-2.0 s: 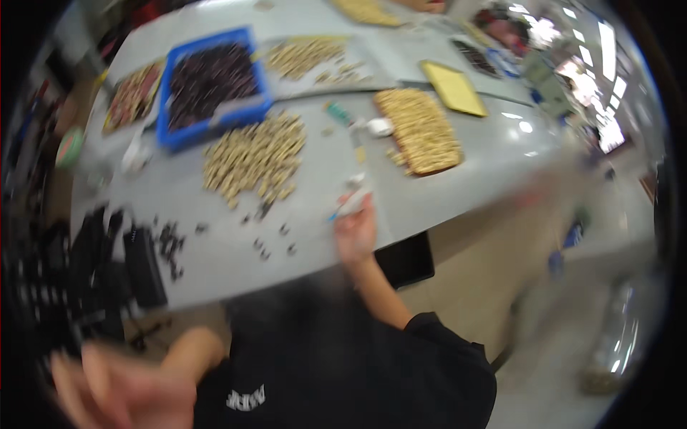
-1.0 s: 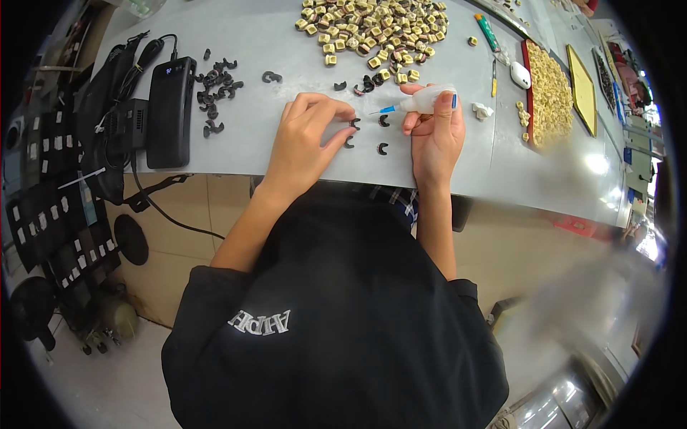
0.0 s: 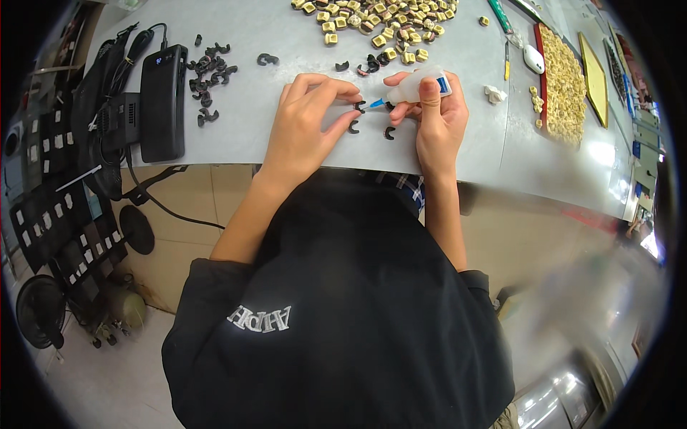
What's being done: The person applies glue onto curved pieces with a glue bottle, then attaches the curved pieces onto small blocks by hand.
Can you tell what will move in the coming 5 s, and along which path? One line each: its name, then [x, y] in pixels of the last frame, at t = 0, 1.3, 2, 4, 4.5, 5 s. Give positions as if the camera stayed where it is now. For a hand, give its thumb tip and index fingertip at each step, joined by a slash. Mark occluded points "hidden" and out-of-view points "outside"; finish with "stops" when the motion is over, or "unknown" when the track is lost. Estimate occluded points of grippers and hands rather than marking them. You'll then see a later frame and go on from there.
white glue bottle with blue nozzle: [418, 88] [420, 85] [422, 87] [408, 95] [460, 117] [447, 119]
right hand: [433, 76]/[418, 79] [435, 77]/[422, 78] [437, 79]/[424, 78] [418, 87]/[408, 87] [478, 111]/[457, 107] [462, 111]/[445, 111]

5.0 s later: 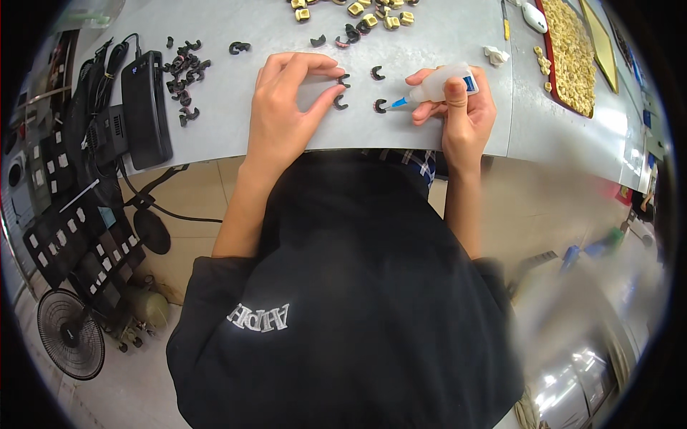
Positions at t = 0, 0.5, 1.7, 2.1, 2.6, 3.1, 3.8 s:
white glue bottle with blue nozzle: [443, 85] [445, 83] [447, 76] [447, 71] [479, 82] [458, 62] [463, 69]
left hand: [333, 87]/[331, 66] [335, 88]/[332, 67] [339, 91]/[332, 72] [338, 87]/[333, 67] [331, 99]/[327, 80] [331, 89]/[323, 67] [328, 88]/[322, 65]
right hand: [458, 75]/[441, 77] [461, 74]/[445, 75] [464, 73]/[453, 67] [462, 70]/[453, 65] [467, 81]/[475, 73] [442, 66]/[462, 53] [571, 38]/[592, 50]

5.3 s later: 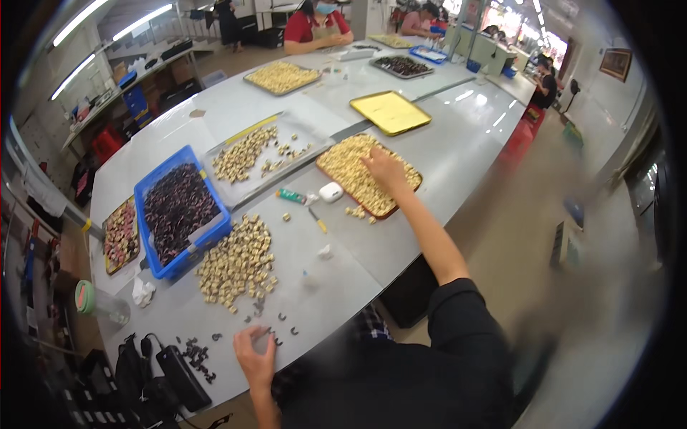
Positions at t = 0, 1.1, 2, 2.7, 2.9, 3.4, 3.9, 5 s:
black curved piece: [273, 325] [273, 325] [273, 325] [273, 325] [273, 325] [273, 325] [275, 327] [288, 337]
small cream block: hidden hidden [366, 221] [381, 250] [359, 280] [305, 332] [306, 318] [287, 337]
left hand: [270, 338]/[258, 331] [274, 334]/[261, 327] [276, 331]/[264, 325] [273, 332]/[261, 327] [270, 332]/[257, 328] [267, 333]/[254, 329] [271, 337]/[256, 333] [282, 347]/[255, 343]
right hand: [363, 162]/[372, 158] [343, 216]/[352, 209] [358, 228]/[367, 225] [377, 259]/[373, 250] [353, 290]/[350, 282] [303, 340]/[296, 331] [301, 325]/[296, 317] [282, 338]/[280, 333]

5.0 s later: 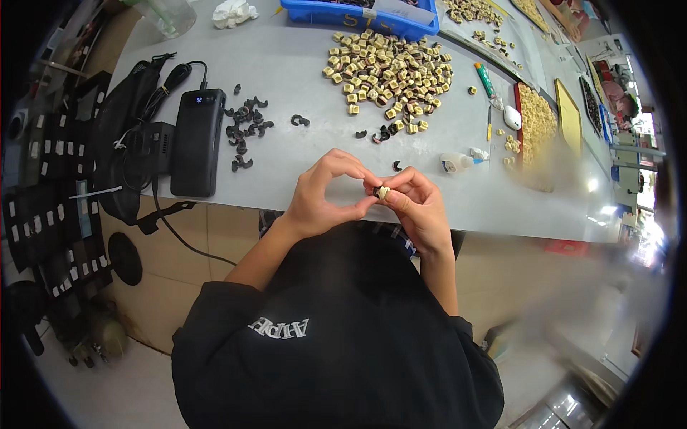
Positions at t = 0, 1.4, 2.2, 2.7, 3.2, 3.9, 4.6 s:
black curved piece: [367, 187] [367, 187] [367, 187] hidden hidden [384, 196] [401, 225]
small cream block: [383, 193] [372, 227] [456, 185] stops
small cream block: hidden hidden hidden [507, 160] [513, 163] [433, 203] [409, 226]
left hand: [370, 199]/[358, 174] [369, 230]/[341, 206] [362, 194]/[368, 180] [363, 195]/[362, 182] [366, 189]/[361, 174] [379, 202]/[361, 186] [400, 237]/[385, 221]
right hand: [387, 194]/[387, 186] [375, 227]/[389, 203] [470, 187]/[479, 186] [499, 161]/[507, 164] [512, 166]/[516, 164] [432, 208]/[440, 197] [410, 227]/[410, 213]

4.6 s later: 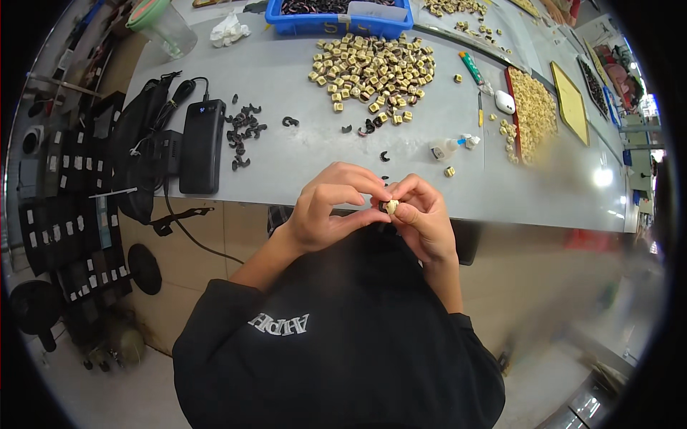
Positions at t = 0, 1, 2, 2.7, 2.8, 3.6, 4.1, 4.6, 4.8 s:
black curved piece: [383, 206] [387, 234] hidden hidden hidden hidden hidden hidden hidden
black curved piece: [385, 179] [385, 179] [385, 179] [385, 179] [385, 179] [381, 189] [378, 189] stops
small cream block: [392, 206] [395, 231] [442, 203] [481, 169] stops
small cream block: hidden hidden hidden [513, 158] [511, 157] [395, 193] [383, 192] [377, 190] [377, 191]
left hand: [385, 219]/[359, 197] [386, 237]/[379, 220] [382, 209]/[381, 184] [374, 185]/[375, 171] [373, 185]/[372, 170] [375, 199]/[355, 176] [373, 198]/[347, 171] [368, 194]/[340, 164] [370, 195]/[340, 166]
right hand: [394, 207]/[393, 195] [398, 238]/[403, 201] [431, 210]/[450, 195] [506, 151]/[512, 154] [507, 146]/[513, 150] [401, 197]/[399, 186] [391, 194]/[388, 185] [389, 191]/[382, 185] [388, 192]/[381, 186]

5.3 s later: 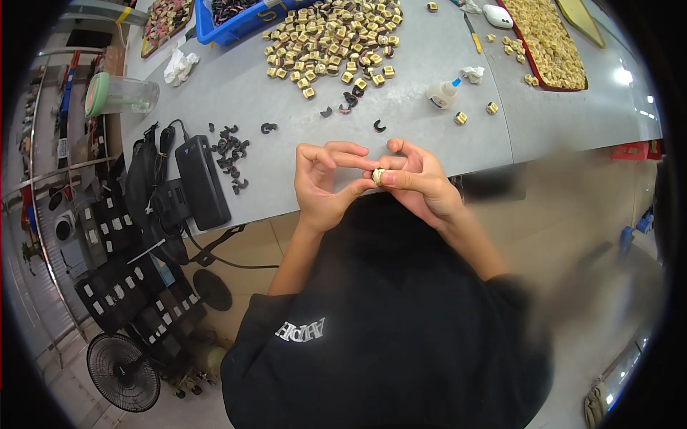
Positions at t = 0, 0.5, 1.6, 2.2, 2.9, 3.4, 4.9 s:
black curved piece: [379, 125] [379, 125] [379, 125] [379, 125] [381, 130] [383, 133] [395, 167]
small cream block: [378, 176] [375, 178] [377, 178] [491, 104] stops
small cream block: hidden hidden hidden hidden [530, 72] [476, 119] [403, 168]
left hand: [376, 182]/[331, 162] [372, 185]/[341, 157] [380, 187]/[346, 157] [379, 133]/[372, 120] [382, 132]/[361, 110] [392, 144]/[354, 121] [392, 174]/[367, 177]
right hand: [387, 176]/[386, 147] [384, 177]/[386, 152] [391, 180]/[395, 159] [493, 111]/[504, 111] [530, 79]/[533, 73] [481, 122]/[482, 108] [406, 168]/[401, 143]

